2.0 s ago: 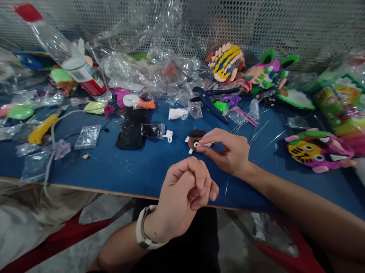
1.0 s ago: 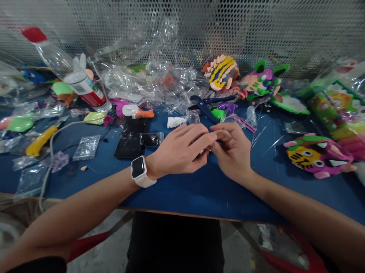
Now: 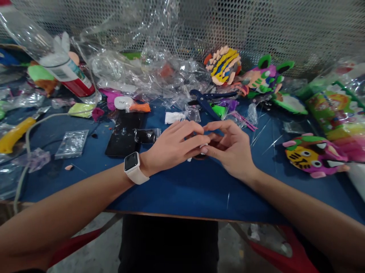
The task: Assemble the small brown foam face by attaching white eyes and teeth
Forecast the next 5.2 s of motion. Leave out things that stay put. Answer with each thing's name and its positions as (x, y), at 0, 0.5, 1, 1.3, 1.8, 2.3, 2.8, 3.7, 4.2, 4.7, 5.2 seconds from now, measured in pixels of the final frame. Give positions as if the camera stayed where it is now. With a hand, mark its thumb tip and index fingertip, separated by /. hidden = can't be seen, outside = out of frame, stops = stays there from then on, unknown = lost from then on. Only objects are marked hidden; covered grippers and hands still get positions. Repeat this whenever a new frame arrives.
right hand: (202, 151)/(208, 132) (203, 150)/(213, 131) (203, 149)/(212, 130) (202, 147)/(211, 130) (204, 148)/(211, 128) (204, 144)/(214, 125) (202, 147)/(210, 127) (203, 149)/(211, 126) (203, 151)/(209, 127) (202, 149)/(209, 127) (205, 148)/(213, 123)

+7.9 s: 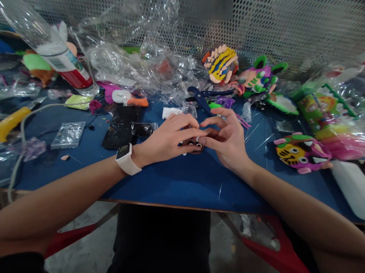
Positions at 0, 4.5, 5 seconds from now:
small white foam tooth: (198, 139) (201, 154) (201, 154)
right hand: (200, 141)/(211, 114) (202, 152)/(207, 157) (203, 154)/(207, 157)

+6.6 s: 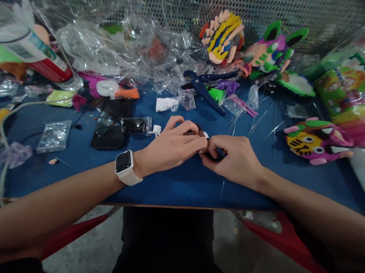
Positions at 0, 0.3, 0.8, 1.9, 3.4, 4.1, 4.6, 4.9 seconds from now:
brown foam face: (201, 136) (201, 134) (201, 135) (194, 141) (188, 142) (188, 142) (196, 139) (195, 151)
left hand: (199, 144)/(199, 150) (197, 147)/(200, 150) (201, 147)/(197, 151) (195, 139)/(194, 140) (180, 123)/(182, 124) (174, 118)/(177, 116) (197, 155)/(200, 154) (203, 164)/(205, 151)
right hand: (207, 153)/(218, 158) (211, 162)/(221, 167) (204, 153)/(212, 156) (203, 178)/(204, 177) outside (195, 141)/(188, 142) (196, 126)/(190, 128) (190, 133)/(186, 124)

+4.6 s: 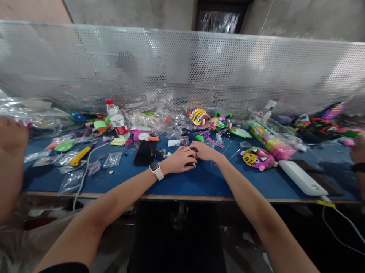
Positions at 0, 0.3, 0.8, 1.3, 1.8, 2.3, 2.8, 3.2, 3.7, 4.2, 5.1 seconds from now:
brown foam face: (193, 157) (192, 160) (194, 136) (190, 138) (190, 134) (193, 134) (195, 135) (197, 136) (197, 135) (196, 136) (191, 140)
left hand: (194, 166)/(196, 166) (197, 166)/(198, 161) (188, 143)/(186, 143) (193, 144)/(189, 150) (190, 143)/(187, 148) (189, 144)/(189, 145) (189, 143)/(187, 145) (190, 144)/(187, 146) (187, 142)/(186, 139) (188, 144)/(188, 143) (181, 138)/(182, 139)
right hand: (193, 153)/(190, 154) (189, 154)/(187, 150) (199, 130)/(198, 129) (189, 134)/(191, 130) (189, 138)/(192, 131) (189, 140)/(194, 130) (189, 141)/(198, 125) (189, 142)/(200, 122) (189, 140)/(203, 121) (188, 140)/(199, 124) (184, 147)/(198, 122)

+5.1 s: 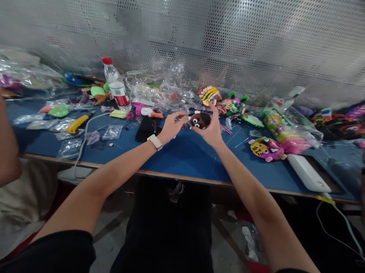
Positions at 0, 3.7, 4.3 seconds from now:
brown foam face: (200, 121) (201, 140) (201, 140)
left hand: (187, 117)/(189, 118) (183, 114)/(181, 112) (185, 120)/(187, 115)

